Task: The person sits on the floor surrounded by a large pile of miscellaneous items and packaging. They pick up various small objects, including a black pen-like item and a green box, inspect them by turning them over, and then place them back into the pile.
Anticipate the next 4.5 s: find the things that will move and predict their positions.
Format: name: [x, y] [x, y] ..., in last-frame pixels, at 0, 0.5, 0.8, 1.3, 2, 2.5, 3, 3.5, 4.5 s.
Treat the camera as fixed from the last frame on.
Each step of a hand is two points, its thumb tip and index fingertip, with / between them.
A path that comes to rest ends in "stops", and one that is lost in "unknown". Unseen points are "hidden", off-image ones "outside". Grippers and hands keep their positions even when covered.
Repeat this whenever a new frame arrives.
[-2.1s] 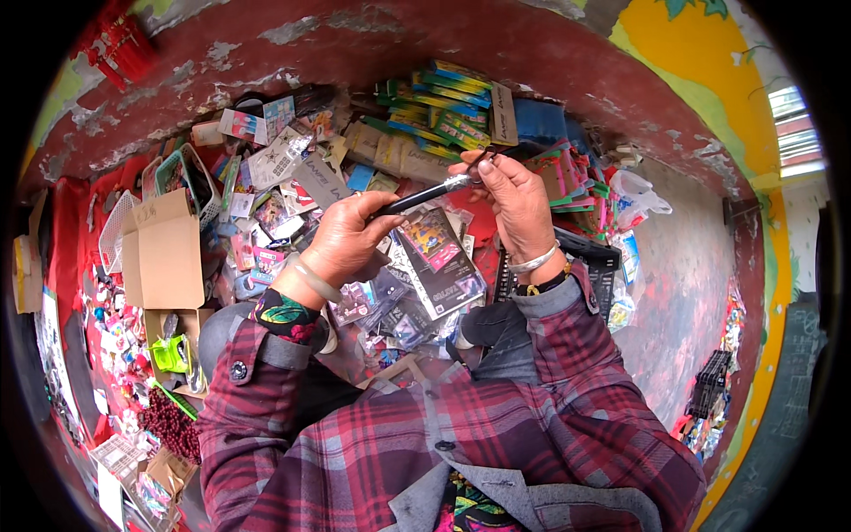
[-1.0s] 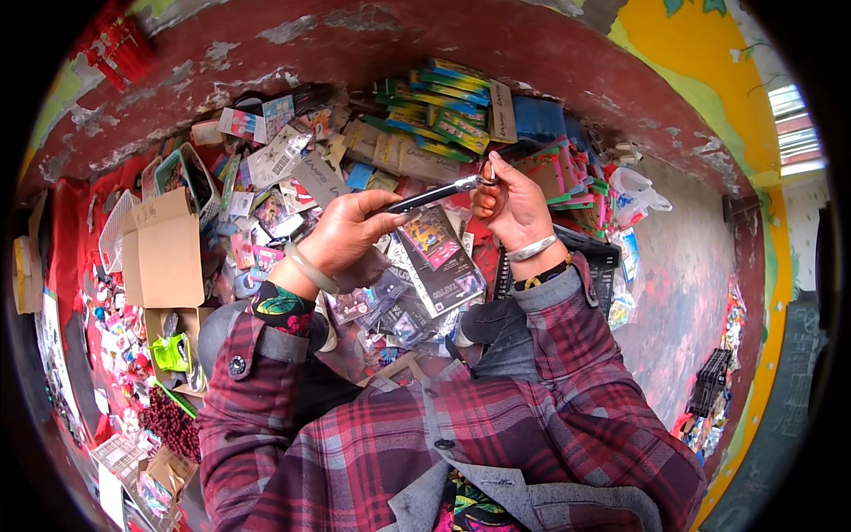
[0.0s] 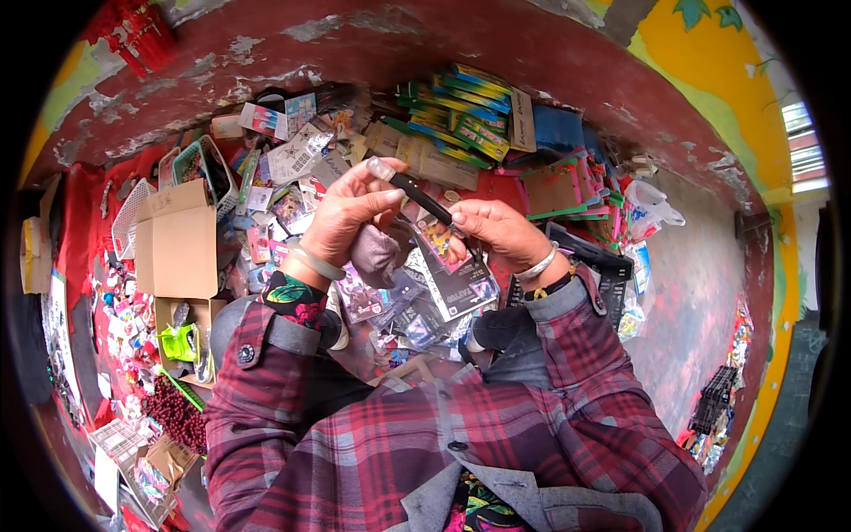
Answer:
black pen barrel: [420, 198] [400, 205] [429, 296] [403, 309] [402, 269] [399, 266] [402, 266] [395, 259] [459, 254]
silver pen tip with refill: [457, 229] [439, 254] hidden hidden hidden [439, 284] [437, 283] [436, 282] [502, 251]
mauve cloth: [376, 254] [386, 280] [402, 365] [407, 381] [412, 327] [417, 323] [415, 332] [412, 321] [400, 330]
left hand: [400, 192]/[406, 168] [412, 211]/[429, 212] [453, 338]/[480, 324] [427, 328]/[433, 326] [413, 272]/[417, 271] [409, 265]/[416, 263] [417, 274]/[426, 273] [386, 252]/[399, 252] [406, 249]/[432, 275]
right hand: [460, 211]/[442, 233] [455, 240]/[410, 250] [480, 336]/[453, 350] [442, 348]/[435, 353] [433, 297]/[432, 295] [438, 292]/[440, 285] [442, 287]/[434, 312] [435, 295]/[436, 285] [488, 230]/[476, 239]

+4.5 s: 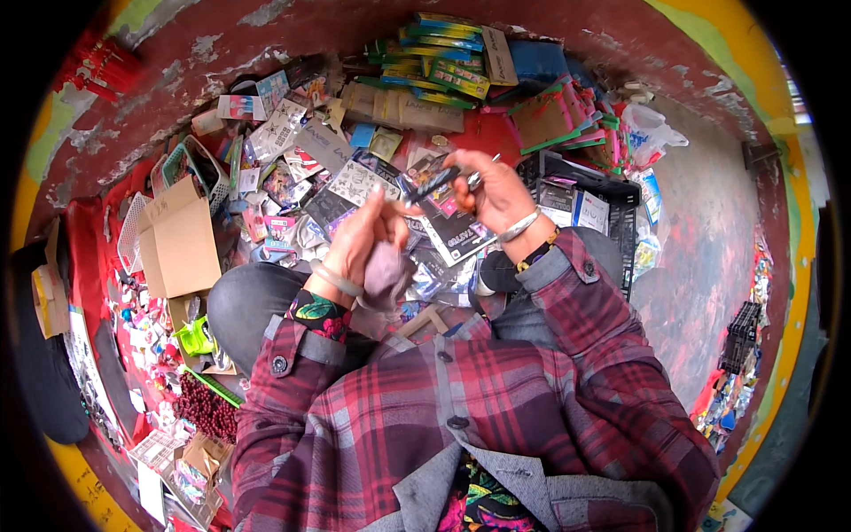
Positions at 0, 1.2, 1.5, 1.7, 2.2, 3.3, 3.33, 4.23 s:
black pen barrel: [433, 184] [415, 188] [412, 201] [404, 205] [428, 186] [478, 180] [479, 180] [435, 199]
silver pen tip with refill: [479, 174] [493, 198] [492, 221] [479, 236] [522, 183] hidden hidden hidden
left hand: [377, 188]/[411, 211] [359, 155]/[396, 152] [349, 156]/[402, 138] [348, 156]/[402, 139] [352, 156]/[403, 141] [408, 166]/[431, 168] [406, 166]/[431, 169] [383, 156]/[445, 153]
right hand: [460, 154]/[449, 166] [445, 167]/[446, 149] [440, 192]/[445, 163] [429, 205]/[429, 171] [473, 154]/[465, 146] [488, 153]/[466, 164] [487, 152]/[465, 163] [472, 155]/[459, 166]

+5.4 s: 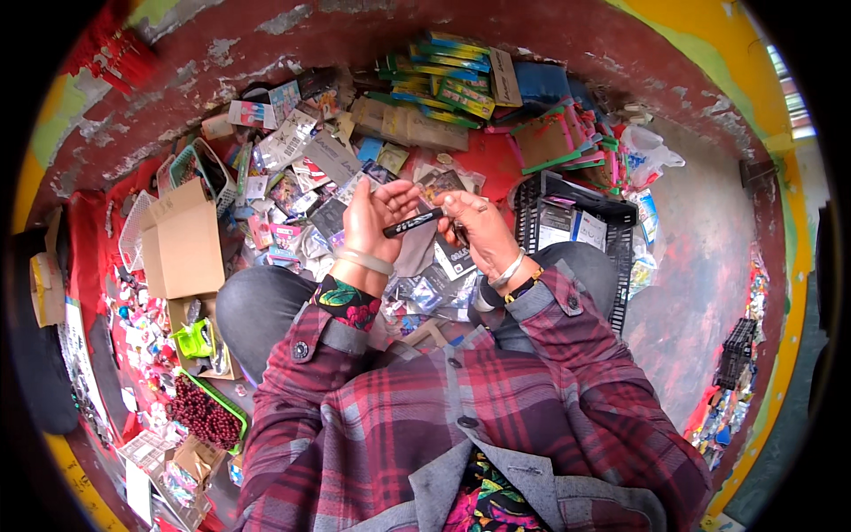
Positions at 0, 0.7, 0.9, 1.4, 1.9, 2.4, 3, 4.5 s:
black pen barrel: [414, 222] [402, 171] [379, 151] [425, 182] [434, 193] [437, 198] [432, 200] [398, 192]
silver pen tip with refill: [460, 233] [454, 224] [478, 189] [462, 156] [468, 173] [467, 177] [466, 183] [492, 154]
left hand: [363, 177]/[406, 180] [423, 178]/[435, 158] [386, 152]/[407, 139] [423, 195]/[435, 181] [429, 210]/[438, 194] [430, 213]/[443, 196] [430, 213]/[444, 193] [410, 193]/[409, 181]
right hand: [449, 198]/[436, 204] [449, 196]/[437, 197] [466, 197]/[457, 171] [474, 166]/[459, 144] [477, 181]/[464, 165] [480, 185]/[470, 168] [482, 188]/[472, 171] [504, 167]/[507, 139]

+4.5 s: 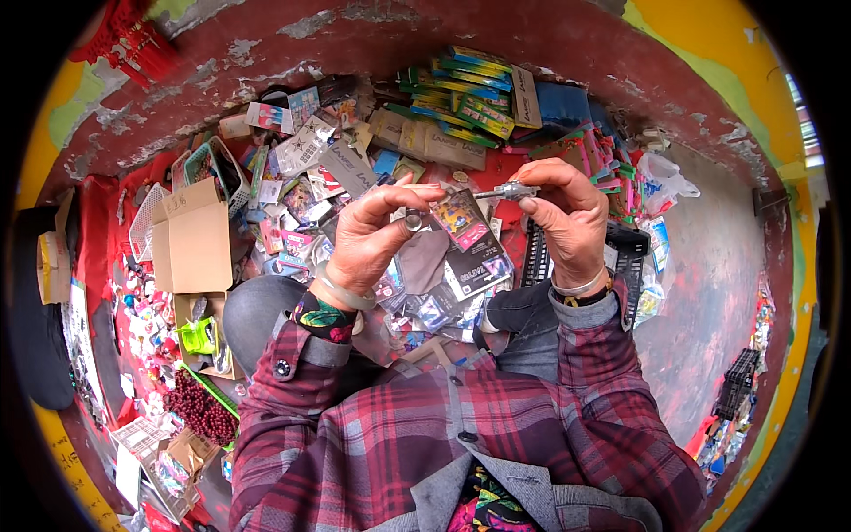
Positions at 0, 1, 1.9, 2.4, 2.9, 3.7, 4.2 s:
black pen barrel: [411, 221] [414, 218] [426, 222] [431, 224] [415, 219] [424, 222] [436, 234]
silver pen tip with refill: [509, 192] [490, 196] [489, 201] stops
left hand: [423, 222]/[423, 211] [417, 223]/[421, 203] [429, 232]/[438, 211] [428, 235]/[441, 210] [420, 229]/[432, 204] [423, 231]/[439, 207] [436, 241]/[451, 220]
right hand: [520, 206]/[525, 177] [503, 202]/[503, 179] [503, 214]/[504, 187] [502, 223]/[505, 199] [505, 220]/[509, 194] stops

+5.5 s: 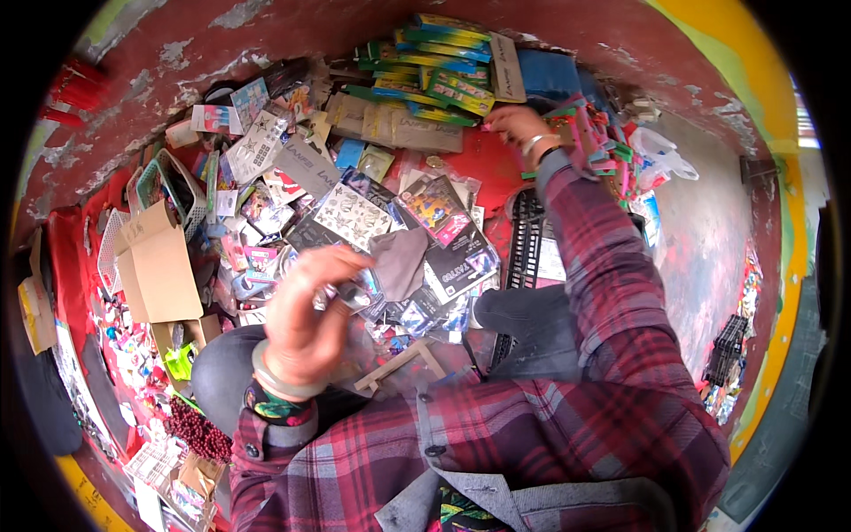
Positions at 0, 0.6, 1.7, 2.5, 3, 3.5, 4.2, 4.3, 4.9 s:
black pen barrel: [346, 291] [335, 271] [343, 254] [356, 225] [359, 232] [380, 277] [413, 259] [416, 253] [404, 255]
small button batteries: hidden hidden hidden hidden hidden [416, 271] [430, 269] [433, 259] [459, 238]
colorful pink-edged sticker packet: [435, 209] [420, 223] hidden [469, 215] stops
left hand: [340, 286]/[353, 271] [345, 258]/[342, 249] [367, 249]/[357, 235] [375, 227]/[367, 211] [366, 231]/[372, 213] [378, 285]/[387, 256] [392, 265]/[410, 243] [393, 262]/[411, 239] [408, 268]/[414, 241]
right hand: [491, 125]/[486, 122] [412, 205]/[403, 192] [419, 192]/[416, 189] [500, 137]/[501, 141] [488, 129]/[490, 134] [431, 270]/[422, 263] [439, 273]/[440, 272] [439, 268]/[443, 261] [470, 242]/[436, 233]

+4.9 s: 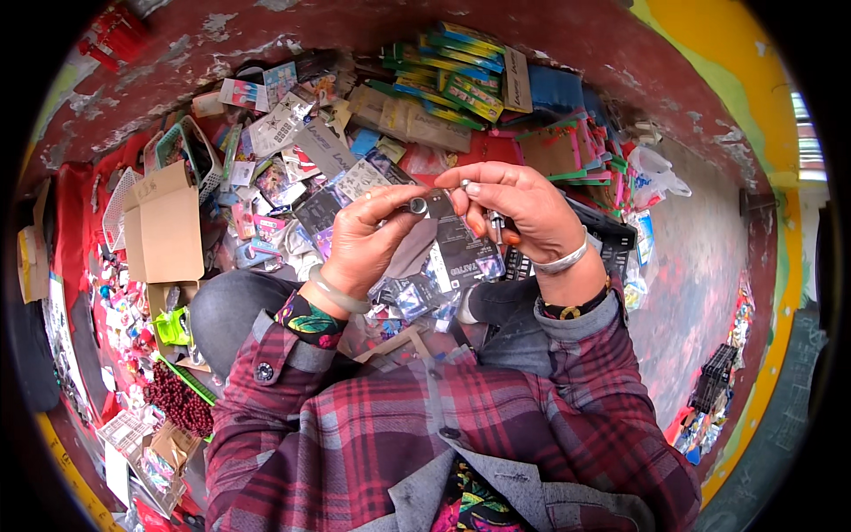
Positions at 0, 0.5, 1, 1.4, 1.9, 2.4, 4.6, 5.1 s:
black pen barrel: [414, 206] [410, 209] [418, 213] [413, 213] [399, 196] [408, 202] [414, 252] [429, 229]
silver pen tip with refill: [496, 226] [486, 245] [480, 220] [475, 201] [469, 179] [448, 192] [456, 223] [452, 216]
small button batteries: [464, 184] [447, 199] [429, 215] [424, 212] hidden hidden hidden hidden
left hand: [416, 218]/[424, 194] [409, 221]/[418, 195] [417, 221]/[427, 199] [415, 219]/[425, 198] [401, 207]/[405, 184] [407, 213]/[414, 190] [421, 240]/[444, 260] [429, 235]/[440, 231]
right hand: [474, 184]/[445, 181] [465, 204]/[452, 194] [445, 216]/[437, 208] [436, 214]/[431, 199] [478, 186]/[461, 154] [465, 207]/[452, 152] [464, 227]/[454, 212] [462, 214]/[454, 195]

